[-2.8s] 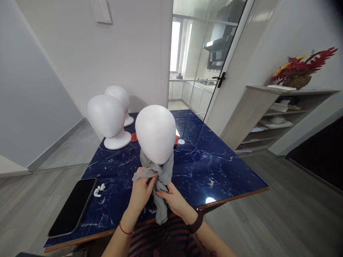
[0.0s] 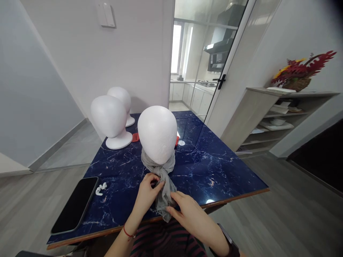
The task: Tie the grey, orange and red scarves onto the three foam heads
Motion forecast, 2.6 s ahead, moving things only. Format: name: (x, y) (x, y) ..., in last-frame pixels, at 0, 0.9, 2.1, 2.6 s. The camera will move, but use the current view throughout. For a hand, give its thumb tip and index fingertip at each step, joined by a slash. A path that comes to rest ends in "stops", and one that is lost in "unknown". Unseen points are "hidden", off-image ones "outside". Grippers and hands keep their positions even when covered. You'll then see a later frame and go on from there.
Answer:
left hand: (162, 180)/(160, 182) (136, 150)/(137, 150) (140, 152)/(142, 152) (144, 153)/(146, 151)
right hand: (170, 206)/(167, 201) (179, 145)/(176, 145) (174, 149)/(173, 142) (166, 159)/(170, 141)

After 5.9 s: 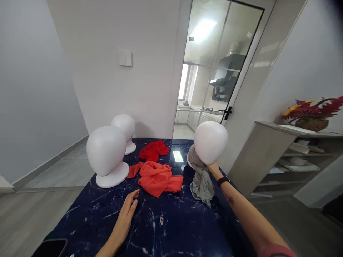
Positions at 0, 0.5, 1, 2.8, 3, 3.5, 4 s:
left hand: (135, 201)/(139, 191) (135, 199)/(139, 193) (136, 200)/(139, 192) outside outside outside outside

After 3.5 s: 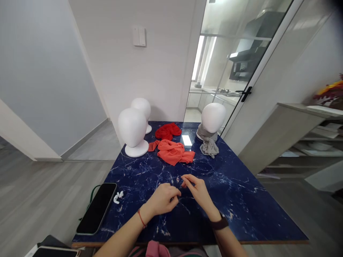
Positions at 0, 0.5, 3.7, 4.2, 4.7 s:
orange scarf: (172, 151) (172, 151) hidden (199, 183) (187, 190)
left hand: (175, 197)/(181, 199) (149, 215)/(157, 214) (174, 183)/(166, 169) (144, 190)/(146, 185) (124, 189)/(126, 191)
right hand: (184, 179)/(181, 180) (193, 191)/(189, 190) unknown

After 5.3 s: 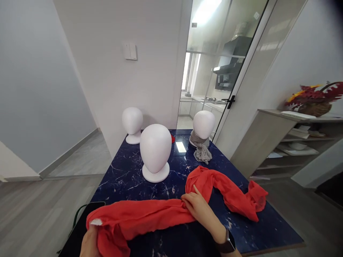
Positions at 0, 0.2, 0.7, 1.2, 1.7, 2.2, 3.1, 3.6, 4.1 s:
orange scarf: (174, 211) (182, 204) (195, 217) (199, 221) (181, 193) (185, 164) (179, 167) (181, 174) (182, 174)
left hand: (102, 215)/(110, 218) (129, 211)/(130, 208) (181, 235)/(183, 199) (169, 247)/(174, 239) (137, 183)/(133, 198) (117, 184)/(116, 181) (142, 168)/(143, 164) (153, 172)/(150, 162) (159, 174)/(150, 164)
right hand: (186, 199)/(180, 198) (206, 184)/(203, 187) (211, 202)/(205, 207) (231, 187)/(224, 187) (221, 217)/(209, 201) (231, 161)/(229, 166) (177, 165)/(173, 158) (164, 174)/(165, 159) (167, 173)/(167, 161)

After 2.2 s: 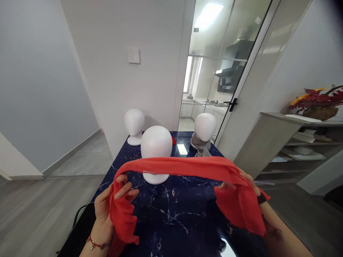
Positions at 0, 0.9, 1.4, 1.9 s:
orange scarf: (185, 166) (179, 169) (181, 176) (182, 177)
left hand: (117, 184)/(117, 181) (142, 169)/(143, 165) (153, 174)/(151, 164) (160, 175)/(151, 166)
right hand: (231, 164)/(229, 169) (178, 167)/(173, 160) (165, 176)/(166, 161) (167, 175)/(168, 163)

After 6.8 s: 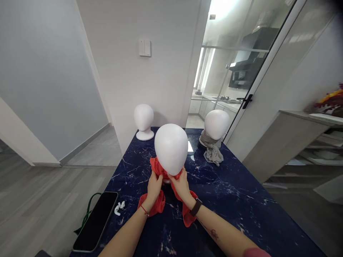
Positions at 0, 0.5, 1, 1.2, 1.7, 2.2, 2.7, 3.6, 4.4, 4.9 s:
orange scarf: (162, 172) (159, 171) (162, 174) (164, 176) (169, 177) (174, 182) (176, 187) stops
left hand: (161, 174)/(159, 167) (146, 151)/(148, 151) (155, 171)/(156, 172) (162, 183)/(162, 185) (168, 182)/(168, 188) (175, 180)/(176, 186) (173, 193)/(172, 190) (174, 190)/(173, 186) (172, 192)/(175, 188) (176, 187)/(173, 185)
right hand: (170, 173)/(180, 164) (172, 174)/(179, 167) (172, 174)/(179, 167) (172, 174)/(180, 168) (180, 183)/(184, 168) (178, 194)/(178, 177) (178, 204)/(178, 193) (181, 193)/(176, 195) (187, 195)/(181, 193) (181, 206)/(177, 202)

